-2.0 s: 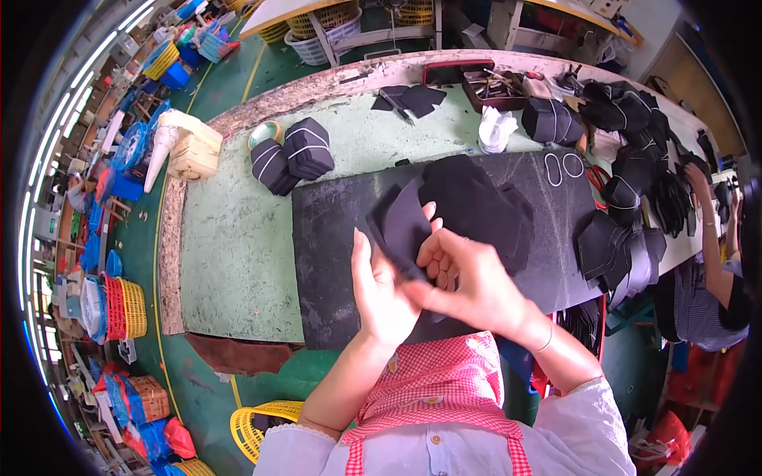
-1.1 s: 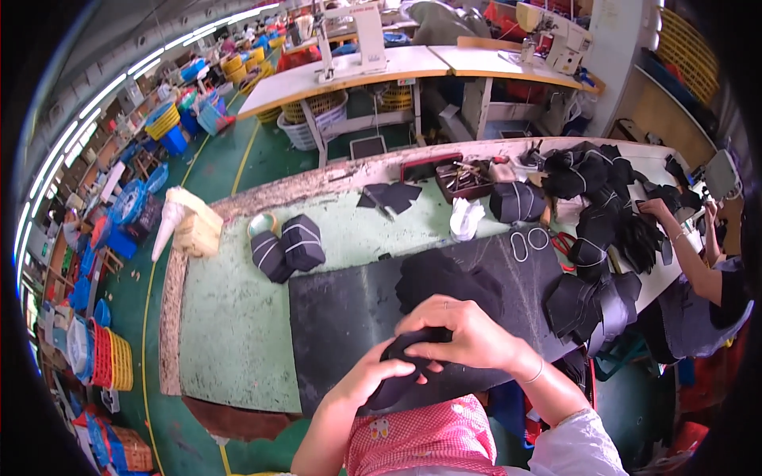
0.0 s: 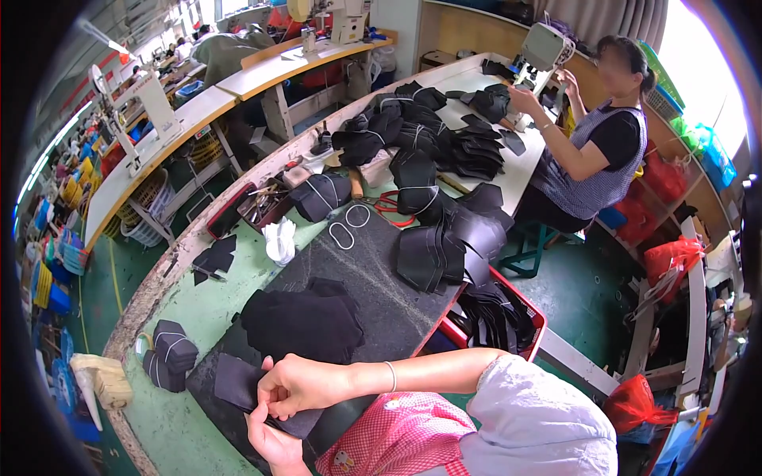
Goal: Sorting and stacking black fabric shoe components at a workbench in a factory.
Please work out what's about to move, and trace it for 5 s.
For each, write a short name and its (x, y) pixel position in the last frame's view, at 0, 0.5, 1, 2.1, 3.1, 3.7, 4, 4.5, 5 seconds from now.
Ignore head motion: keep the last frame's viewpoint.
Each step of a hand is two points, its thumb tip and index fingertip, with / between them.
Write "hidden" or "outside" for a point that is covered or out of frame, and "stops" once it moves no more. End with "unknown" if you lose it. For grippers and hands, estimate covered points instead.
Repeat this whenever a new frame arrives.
small stack of black fabric pieces: (256, 390) (265, 362) (242, 392) (258, 384) (269, 393) (264, 413) (269, 401) (235, 429) (247, 410)
left hand: (256, 404)/(264, 366) (268, 380)/(253, 348) (240, 408)/(221, 382) (235, 413)/(265, 370) (276, 402)/(268, 377) (254, 422)/(245, 389) (272, 413)/(265, 388) (231, 438)/(220, 400) (219, 407)/(222, 376)
right hand: (271, 411)/(271, 410) (269, 373)/(273, 376) (279, 341)/(286, 341) (282, 414)/(283, 386) (294, 398)/(296, 394) (282, 387)/(281, 383) (286, 410)/(283, 407) (303, 319)/(302, 311) (280, 343)/(284, 334)

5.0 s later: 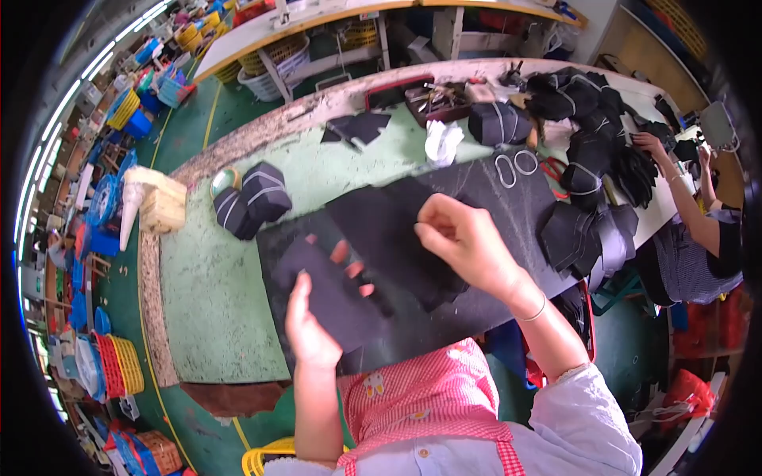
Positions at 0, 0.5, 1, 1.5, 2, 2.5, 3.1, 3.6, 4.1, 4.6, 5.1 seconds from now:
small stack of black fabric pieces: (327, 292) (355, 265) (365, 279) (353, 267) (352, 262) (349, 271) (356, 257) (350, 269) (352, 260) (357, 264) (371, 263)
left hand: (299, 275)/(318, 243) (360, 270)/(362, 233) (364, 299)/(369, 239) (357, 288)/(350, 223) (354, 296)/(350, 219) (343, 310)/(336, 234) (356, 286)/(354, 227) (319, 273)/(343, 230) (337, 268)/(343, 223) (354, 291)/(345, 220) (369, 297)/(367, 206)
right hand: (417, 240)/(424, 233) (372, 301)/(376, 295) (384, 295)/(376, 301) (372, 296)/(371, 295) (371, 298)/(370, 295) (399, 276)/(404, 268) (378, 297)/(390, 277) (372, 300)/(389, 271) (372, 288)/(367, 289) (373, 297)/(368, 295) (387, 293)/(382, 293)

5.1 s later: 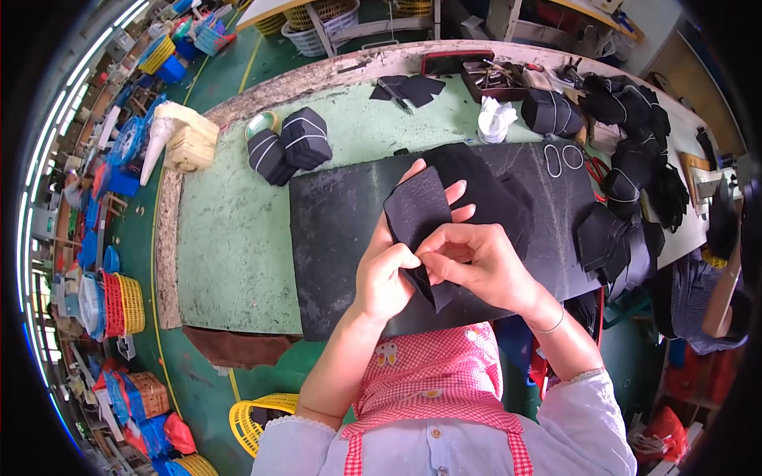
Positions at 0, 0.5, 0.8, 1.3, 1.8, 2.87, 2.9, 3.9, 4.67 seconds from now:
small stack of black fabric pieces: (420, 226) (391, 242) (399, 223) (326, 236) (399, 225) (396, 219) (368, 224) hidden hidden
large pile of black fabric pieces: (486, 196) (486, 196) (486, 196) (486, 196) (486, 196) (486, 196) (486, 196) (474, 211) (478, 214)
left hand: (414, 261)/(425, 166) (369, 246)/(378, 196) (387, 253)/(391, 200) (318, 245)/(318, 196) (381, 244)/(400, 205) (385, 240)/(393, 191) (363, 238)/(369, 190) (460, 227)/(434, 201) (470, 236)/(458, 215)
right hand: (430, 260)/(424, 259) (431, 246)/(431, 239) (422, 249)/(423, 244) (473, 205)/(477, 201) (407, 261)/(427, 253) (458, 233)/(468, 233) (468, 222)/(477, 220) (495, 208)/(501, 184) (494, 215)/(512, 173)

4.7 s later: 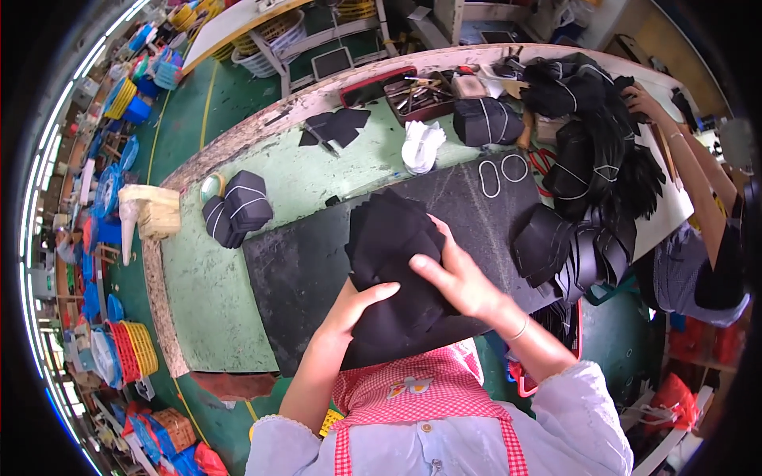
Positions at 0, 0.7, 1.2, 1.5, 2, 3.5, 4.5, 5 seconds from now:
large pile of black fabric pieces: (395, 264) (389, 266) (397, 272) (362, 265) (432, 278) (438, 226) (547, 71) (547, 71)
white rubber band: (489, 178) hidden hidden hidden hidden (426, 229) hidden hidden
thick bundle of black leather pieces: (487, 121) (487, 121) (487, 121) (487, 121) (487, 121) (487, 121) (487, 121) (364, 214)
white rubber band: (487, 120) (487, 120) (487, 120) (487, 120) (487, 120) (487, 120) (487, 120) (366, 220)
left hand: (392, 285)/(388, 256) (327, 284)/(358, 237) (339, 267)/(371, 250) (351, 260)/(376, 235) (399, 298)/(421, 261) (428, 235)/(431, 208) (392, 207)/(401, 194) (348, 218)/(367, 196)
right hand: (410, 264)/(433, 209) (454, 233)/(438, 234) (444, 272)/(444, 264) (470, 264)/(467, 255) (475, 262)/(474, 241) (451, 245)/(467, 192) (518, 108)/(517, 77) (374, 206)/(389, 186)

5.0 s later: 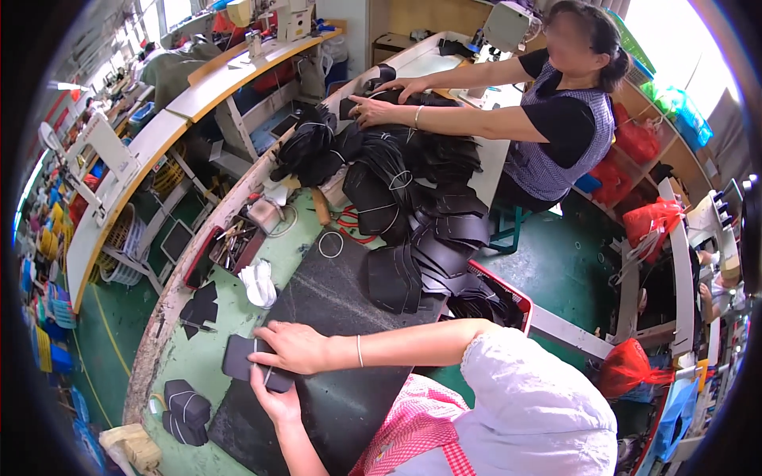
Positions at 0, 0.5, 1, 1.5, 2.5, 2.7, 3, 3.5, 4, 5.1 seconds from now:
thick bundle of black leather pieces: (257, 363) (273, 412) (309, 412) (294, 405) (260, 414) (254, 423) (263, 442) (278, 443) (266, 443) (268, 436)
white rubber band: (261, 367) (273, 407) (288, 399) (315, 423) (317, 278) stops
few glossy black leather pieces: hidden hidden hidden hidden hidden hidden hidden hidden (286, 407) (315, 364)
left hand: (249, 374)/(254, 348) (269, 405)/(282, 390) (330, 435)/(299, 387) (293, 416)/(296, 394) (261, 427)/(242, 419) (263, 420)/(241, 415) (263, 442)/(258, 425) (285, 444)/(278, 425) (271, 440)/(260, 423) (276, 439)/(280, 418)
right hand: (255, 355)/(257, 333) (286, 398)/(275, 394) (275, 379)/(294, 382) (316, 418)/(335, 409) (277, 436)/(281, 391) (271, 440)/(266, 411) (275, 440)/(270, 426) (290, 441)/(278, 431) (294, 446)/(286, 429) (301, 450)/(287, 423)

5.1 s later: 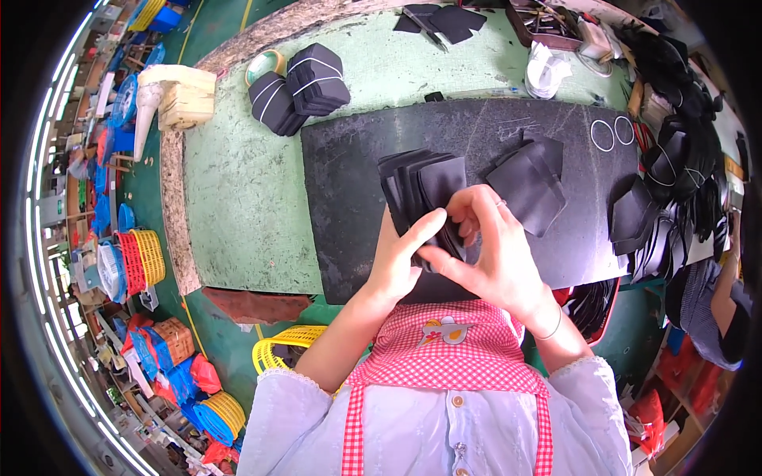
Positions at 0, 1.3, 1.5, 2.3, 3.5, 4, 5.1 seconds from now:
thick bundle of black leather pieces: (425, 200) (342, 226) (331, 225) (341, 218) stops
left hand: (420, 209)/(443, 192) (345, 235)/(354, 207) (338, 235)/(345, 205) (354, 232)/(362, 201) (345, 223)/(364, 193) (354, 226)/(368, 195) (359, 226)/(365, 196)
right hand: (438, 251)/(461, 209) (384, 211)/(403, 204) (399, 201)/(415, 200) (411, 207)/(429, 200) (408, 198)/(430, 198) (411, 201)/(423, 195) (407, 200)/(416, 197)

